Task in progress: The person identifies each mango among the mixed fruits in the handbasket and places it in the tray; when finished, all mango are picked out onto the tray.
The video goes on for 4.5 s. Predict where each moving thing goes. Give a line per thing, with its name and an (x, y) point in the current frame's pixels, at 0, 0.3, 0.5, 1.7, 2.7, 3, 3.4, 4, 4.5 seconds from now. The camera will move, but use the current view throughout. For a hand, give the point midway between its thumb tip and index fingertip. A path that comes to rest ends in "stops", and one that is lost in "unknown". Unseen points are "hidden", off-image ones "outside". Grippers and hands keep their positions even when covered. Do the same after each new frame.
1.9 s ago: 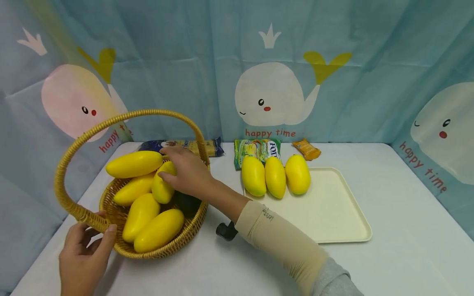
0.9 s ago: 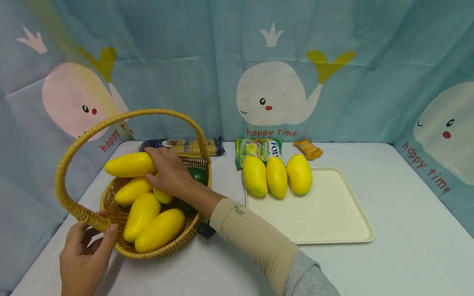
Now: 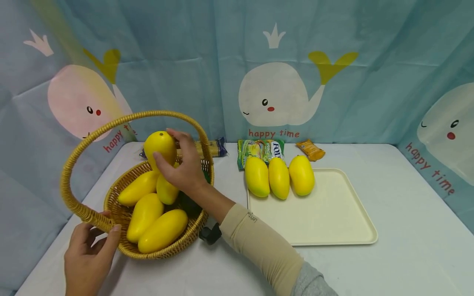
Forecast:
yellow mango: (160, 150) (164, 151) (165, 151) (174, 162) (195, 171) (204, 172) (225, 170) (262, 169) (299, 160)
right hand: (154, 142) (156, 142) (156, 143) (172, 156) (197, 165) (206, 166) (228, 165) (266, 163) (304, 153)

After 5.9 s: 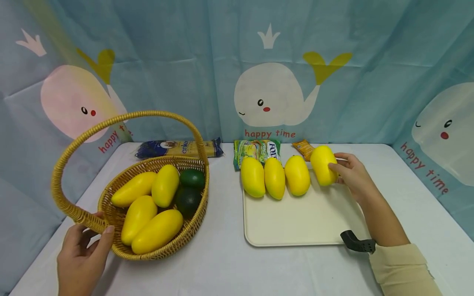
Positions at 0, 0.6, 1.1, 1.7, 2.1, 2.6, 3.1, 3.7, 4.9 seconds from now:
yellow mango: (165, 185) (165, 185) (165, 185) (165, 185) (165, 185) (165, 185) (165, 185) (161, 184) (155, 180)
right hand: (329, 157) (324, 163) (325, 164) (328, 161) (307, 160) (229, 176) (157, 179) (153, 177) (149, 174)

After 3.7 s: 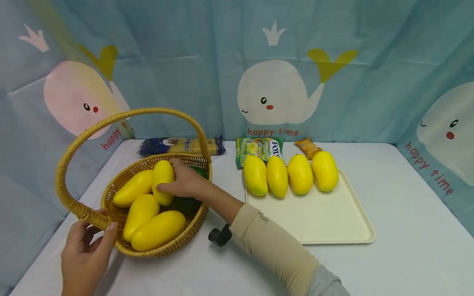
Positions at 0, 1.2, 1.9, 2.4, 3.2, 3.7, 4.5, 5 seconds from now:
yellow mango: (164, 182) (158, 177) (159, 172) (158, 171) (177, 180) (185, 186) (204, 196) (231, 201)
right hand: (156, 175) (152, 171) (153, 167) (155, 162) (174, 173) (182, 180) (203, 188) (230, 191)

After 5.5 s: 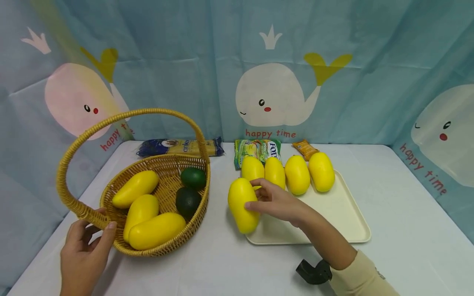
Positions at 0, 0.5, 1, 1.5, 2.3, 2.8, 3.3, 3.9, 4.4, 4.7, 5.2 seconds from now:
yellow mango: (244, 206) (252, 210) (257, 213) (257, 213) (257, 206) stops
yellow mango: (157, 231) (157, 231) (157, 231) (157, 231) (157, 231) (157, 231) (152, 233) (163, 213) (169, 204) (169, 203) (172, 201)
right hand: (243, 196) (254, 200) (256, 202) (257, 203) (245, 198) (168, 218) (156, 230) (153, 198) (158, 187) (158, 185) (161, 180)

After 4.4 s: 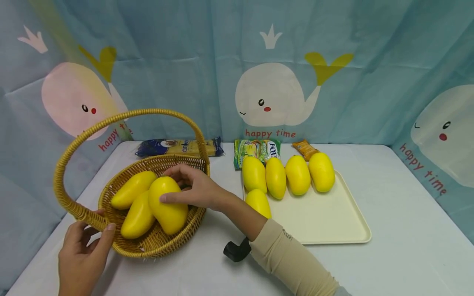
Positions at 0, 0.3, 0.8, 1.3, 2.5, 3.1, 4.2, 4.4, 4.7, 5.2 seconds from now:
yellow mango: (168, 205) (169, 204) (171, 202) (175, 195) (211, 195) (230, 201) (275, 204) (283, 204) (289, 205) (289, 215)
right hand: (157, 188) (157, 186) (160, 181) (168, 174) (207, 176) (227, 184) (275, 187) (282, 185) (287, 184) (282, 195)

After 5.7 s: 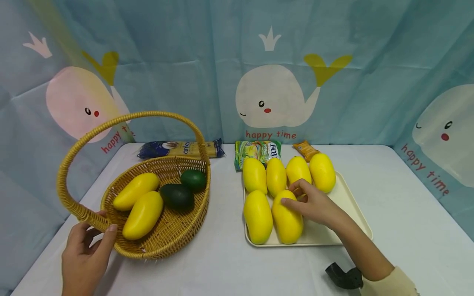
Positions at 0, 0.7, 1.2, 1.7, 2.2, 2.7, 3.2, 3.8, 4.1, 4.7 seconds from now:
yellow mango: (144, 215) (144, 215) (144, 215) (144, 215) (144, 215) (144, 215) (140, 216) (142, 228) (142, 229) (145, 231)
right hand: (281, 197) (282, 206) (282, 205) (284, 200) (256, 196) (175, 218) (135, 208) (124, 220) stops

